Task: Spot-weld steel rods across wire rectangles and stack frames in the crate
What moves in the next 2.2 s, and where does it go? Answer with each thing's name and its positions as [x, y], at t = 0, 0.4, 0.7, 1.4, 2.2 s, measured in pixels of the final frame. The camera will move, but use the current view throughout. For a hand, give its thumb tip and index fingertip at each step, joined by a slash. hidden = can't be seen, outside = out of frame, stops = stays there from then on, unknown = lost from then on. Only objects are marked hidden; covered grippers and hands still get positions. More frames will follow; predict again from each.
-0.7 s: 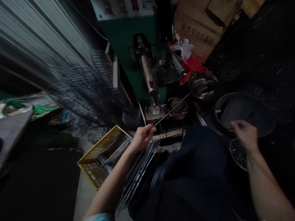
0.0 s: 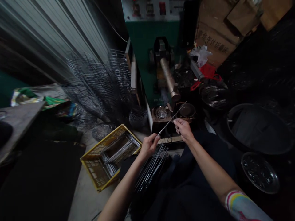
wire rectangle with crossbar: [171, 121] [170, 118] [170, 119] [168, 117] [171, 114]
left hand: [159, 137]/[157, 143] [159, 134]/[159, 140] [159, 134]/[157, 141] [159, 132]/[160, 137] [161, 127]/[162, 132]
right hand: [173, 121]/[175, 123] [172, 118]/[173, 120] [172, 118]/[174, 120] [172, 115]/[174, 118] [175, 112]/[176, 115]

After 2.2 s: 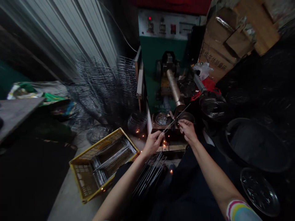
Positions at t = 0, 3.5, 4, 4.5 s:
rectangular wire frame: hidden hidden [151, 154] [176, 183]
left hand: [164, 135]/[164, 140] [111, 161]/[105, 172] [119, 193]/[122, 182] [135, 215]/[136, 200]

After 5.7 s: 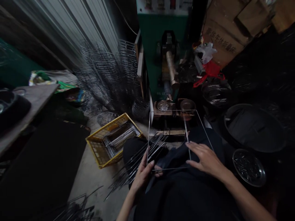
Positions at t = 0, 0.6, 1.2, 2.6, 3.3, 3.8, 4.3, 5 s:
rectangular wire frame: [179, 138] [177, 134] [179, 132] [168, 85] [166, 85] [166, 85] [169, 105] [186, 123]
straight steel rod: [187, 136] [176, 133] [178, 131] [166, 83] [164, 83] [164, 84] [169, 105] [185, 125]
left hand: [155, 160]/[148, 149] [152, 162]/[144, 150] [155, 158]/[146, 147] [154, 105]/[145, 98] [153, 104]/[144, 98] [153, 104]/[145, 98] [149, 127]/[143, 117] [150, 112]/[156, 112]
right hand: [189, 160]/[186, 143] [182, 168]/[176, 147] [184, 165]/[178, 145] [169, 93]/[172, 96] [165, 92]/[171, 95] [166, 93]/[170, 95] [194, 106]/[193, 112] [220, 125]/[218, 125]

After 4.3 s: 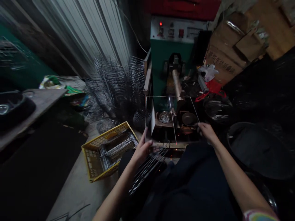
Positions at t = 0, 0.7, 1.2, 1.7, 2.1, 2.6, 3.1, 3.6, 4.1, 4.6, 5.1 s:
rectangular wire frame: [172, 120] [191, 142] [192, 135] [192, 129] [186, 123] [172, 124] [173, 122] [174, 119] [174, 119] [176, 121] [176, 122]
straight steel rod: [173, 120] [190, 144] [185, 133] [182, 125] hidden hidden hidden hidden hidden hidden hidden
left hand: [152, 141]/[145, 130] [155, 128]/[160, 127] unknown
right hand: [197, 122]/[197, 128] [224, 145]/[222, 144] [246, 186]/[248, 186] [260, 187]/[258, 188] [234, 164]/[235, 165] [176, 124]/[177, 125] [174, 122]/[175, 123] [175, 119]/[176, 121] [175, 117]/[176, 119] [178, 117]/[179, 119] [179, 117]/[179, 118]

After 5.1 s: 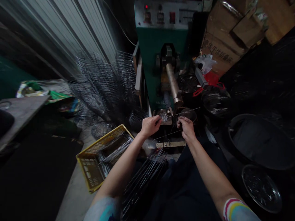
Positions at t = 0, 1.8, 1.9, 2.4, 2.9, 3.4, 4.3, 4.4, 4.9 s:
left hand: [162, 120]/[159, 122] [125, 164]/[123, 162] [124, 163]/[123, 162] [123, 164]/[121, 163] [123, 166]/[122, 164] [121, 167]/[120, 166] [121, 167]/[121, 164] [121, 165]/[120, 163] [121, 168]/[121, 168]
right hand: [178, 118]/[179, 119] [175, 175]/[177, 175] [177, 174]/[179, 175] [174, 171]/[176, 172] [173, 169]/[176, 171] [175, 169]/[178, 169] [174, 169]/[176, 168] [174, 168]/[176, 167] [172, 167]/[174, 168]

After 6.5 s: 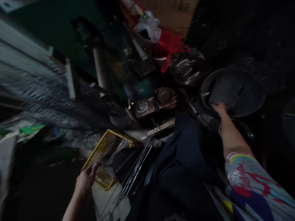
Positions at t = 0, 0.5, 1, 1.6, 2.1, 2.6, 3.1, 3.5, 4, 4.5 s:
rectangular wire frame: [111, 172] outside [97, 195] [151, 162] [145, 158] [144, 154] [148, 153] [147, 150] [142, 147] [142, 146]
straight steel rod: hidden hidden [216, 104] [175, 129] [157, 147] [155, 147] [148, 152] [159, 142] [140, 148] [141, 146]
left hand: [97, 164]/[97, 168] outside unknown

